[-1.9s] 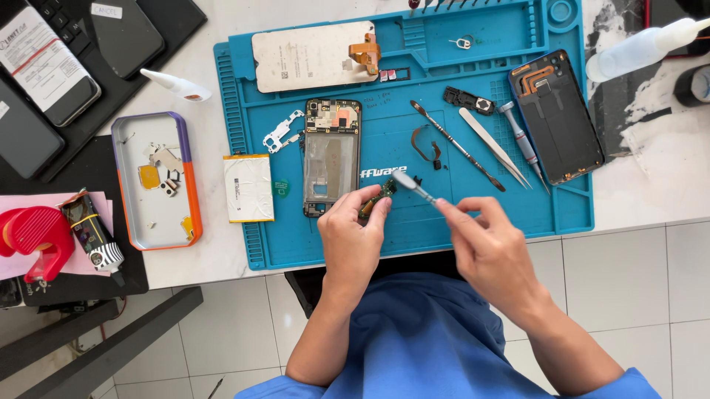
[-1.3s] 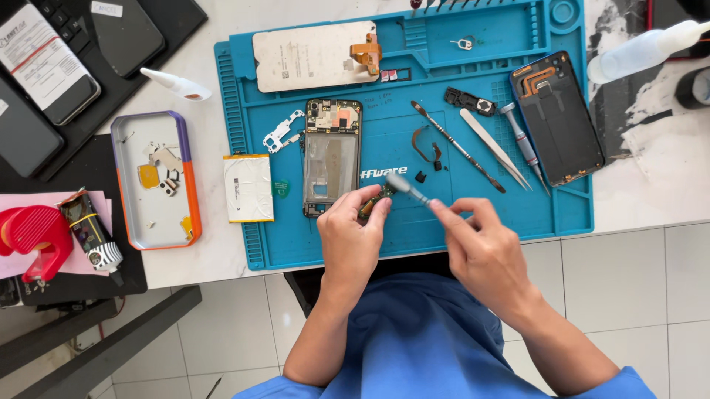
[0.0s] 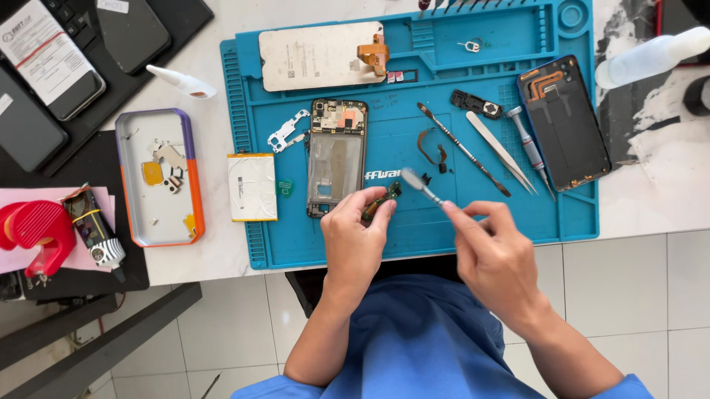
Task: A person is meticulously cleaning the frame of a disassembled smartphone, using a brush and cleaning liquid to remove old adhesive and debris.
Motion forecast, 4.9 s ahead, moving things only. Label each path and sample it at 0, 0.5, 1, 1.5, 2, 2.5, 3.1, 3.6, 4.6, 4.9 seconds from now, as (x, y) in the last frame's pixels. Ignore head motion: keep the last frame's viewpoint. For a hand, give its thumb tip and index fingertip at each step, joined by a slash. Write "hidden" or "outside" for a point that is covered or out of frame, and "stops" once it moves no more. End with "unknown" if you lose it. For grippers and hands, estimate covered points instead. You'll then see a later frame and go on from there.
gray toothbrush: (440, 203) (426, 215) (439, 202) (433, 204) (429, 209) (461, 192) (433, 222) (454, 205) (452, 197) (441, 206)
small green circuit board: (382, 199) (377, 202) (383, 199) (381, 201) (378, 202) (407, 217) (384, 198) (383, 199) stops
left hand: (391, 202)/(385, 188) (393, 200)/(388, 186) (392, 200)/(387, 186) (393, 201)/(388, 187) (391, 201)/(386, 187) (418, 222)/(408, 206) (390, 210)/(384, 200) (389, 213)/(382, 203) (398, 209)/(392, 191) (395, 205)/(391, 184)
right hand: (468, 221)/(446, 210) (457, 230)/(434, 222) (466, 218)/(446, 208) (463, 222)/(441, 210) (457, 225)/(436, 216) (453, 226)/(447, 203) (450, 238)/(438, 213) (469, 220)/(458, 200) (468, 208)/(457, 195) (460, 217)/(447, 205)

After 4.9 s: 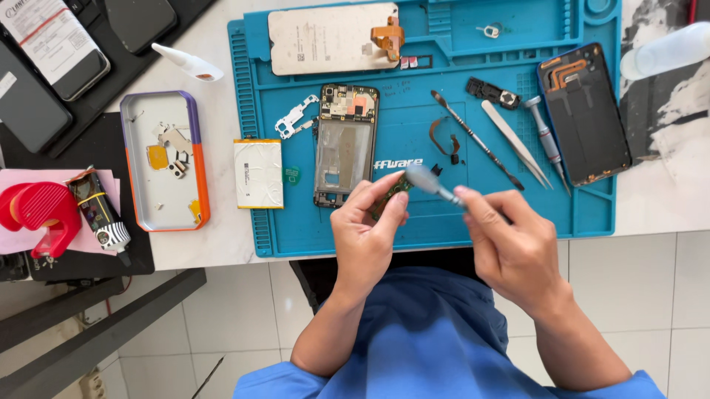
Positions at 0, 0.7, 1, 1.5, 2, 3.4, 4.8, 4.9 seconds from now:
gray toothbrush: (453, 197) (458, 194) (474, 183) (458, 173) (471, 163) (458, 220) (444, 220) (464, 206)
small green circuit board: (392, 193) (392, 191) (395, 195) (407, 201) (415, 180) (395, 178) (382, 177) (382, 177)
left hand: (405, 195)/(402, 173) (403, 193)/(404, 172) (407, 198)/(408, 177) (422, 206)/(420, 178) (412, 192)/(412, 179) (393, 176)/(391, 186) (376, 179)/(374, 194) (377, 180)/(372, 193)
right hand: (472, 209)/(459, 197) (478, 203)/(465, 194) (493, 195)/(478, 182) (435, 201)/(433, 185) (435, 197)/(435, 196) (485, 247)/(462, 209) (471, 238)/(447, 211) (487, 223)/(468, 196)

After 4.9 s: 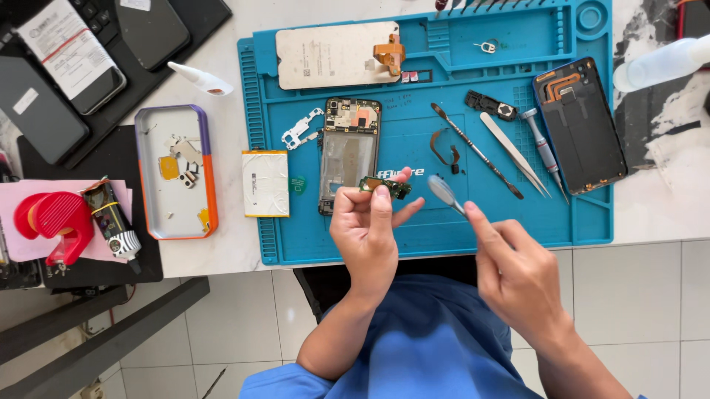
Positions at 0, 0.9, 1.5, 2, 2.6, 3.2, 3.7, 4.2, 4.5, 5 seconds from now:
gray toothbrush: (465, 215) (444, 233) (470, 207) (444, 203) (441, 205) (474, 177) (486, 177) (487, 175) (482, 166) (455, 210)
small green circuit board: (386, 187) (385, 193) (396, 197) (397, 199) (397, 202) (406, 197) (422, 201) (429, 212) (437, 211) (405, 189)
left hand: (381, 190)/(376, 202) (379, 193)/(376, 205) (392, 195)/(386, 207) (399, 201)/(391, 212) (403, 207)/(393, 218) (402, 194)/(398, 202) (415, 205)/(396, 191) (419, 213)/(410, 182) (423, 215)/(427, 205) (399, 193)/(401, 198)
right hand: (487, 232)/(469, 206) (472, 243)/(447, 228) (444, 216)/(445, 203) (435, 197)/(431, 202) (433, 199)/(433, 203) (432, 205)/(431, 198) (435, 214)/(441, 203) (450, 208)/(446, 204) (462, 194)/(448, 185) (470, 245)/(463, 213)

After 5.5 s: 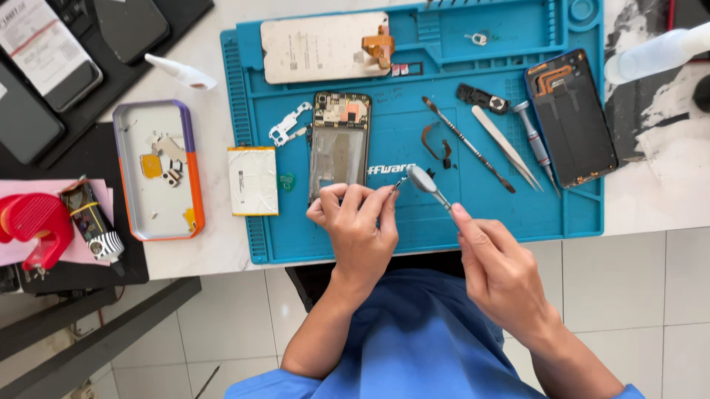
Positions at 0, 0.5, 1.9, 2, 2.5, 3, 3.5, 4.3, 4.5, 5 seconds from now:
gray toothbrush: (447, 206) (433, 218) (430, 206) (430, 204) (434, 197) (440, 194) (431, 197) (433, 187) (461, 188) (437, 213)
left hand: (390, 188)/(394, 194) (392, 190)/(396, 192) (391, 193)/(385, 177) (390, 194)/(384, 178) (391, 189)/(385, 179) (392, 189)/(386, 179) (393, 189)/(386, 181) (391, 191)/(386, 181) (380, 187)/(385, 186) (380, 194)/(395, 189)
right hand: (467, 238)/(458, 208) (453, 243)/(432, 219) (452, 238)/(430, 208) (451, 236)/(428, 206) (455, 226)/(433, 196) (460, 226)/(440, 195) (447, 227)/(429, 196) (443, 221)/(431, 190) (469, 219)/(464, 184) (459, 243)/(448, 218)

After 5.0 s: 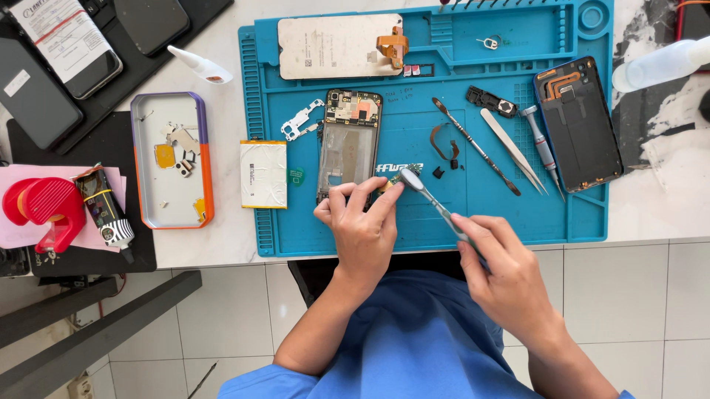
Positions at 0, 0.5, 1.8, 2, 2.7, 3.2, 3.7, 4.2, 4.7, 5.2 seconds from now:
gray toothbrush: (444, 212) (451, 209) (444, 211) (443, 207) (447, 197) (453, 193) (446, 203) (459, 197) (463, 206) (451, 207)
left hand: (388, 191)/(403, 186) (385, 192)/(403, 189) (404, 189)/(400, 175) (406, 191)/(400, 176) (404, 189)/(398, 175) (405, 190)/(397, 175) (405, 192)/(397, 176) (404, 192)/(397, 177) (403, 191)/(398, 179) (399, 198)/(396, 177)
right hand: (465, 241)/(455, 217) (471, 242)/(463, 217) (468, 244)/(457, 220) (463, 236)/(448, 214) (467, 225)/(452, 204) (474, 219)/(459, 199) (468, 227)/(451, 210) (485, 223)/(467, 205) (487, 234)/(474, 214) (475, 228)/(458, 214)

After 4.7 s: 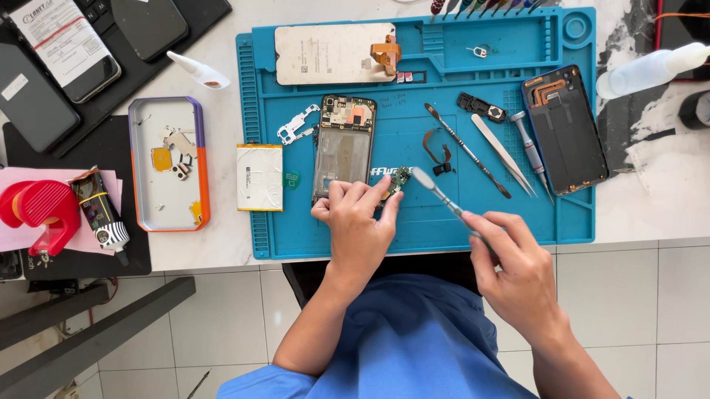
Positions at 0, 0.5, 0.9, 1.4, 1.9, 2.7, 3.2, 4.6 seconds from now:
gray toothbrush: (455, 208) (443, 209) (453, 209) (436, 211) (437, 212) (456, 168) (470, 181) (438, 171)
small green circuit board: (396, 182) (395, 188) (395, 180) (389, 181) (390, 183) (408, 216) (406, 209) (393, 188)
left hand: (397, 194)/(392, 182) (393, 201)/(390, 181) (389, 193)/(389, 179) (387, 189)/(389, 183) (388, 189)/(390, 183) (412, 224)/(416, 221) (425, 218)/(421, 224) (392, 198)/(389, 185)
right hand: (478, 235)/(465, 216) (467, 229)/(450, 216) (468, 230)/(460, 212) (458, 233)/(443, 215) (462, 234)/(444, 218) (429, 214)/(429, 202) (425, 228)/(431, 219) (443, 197)/(443, 174)

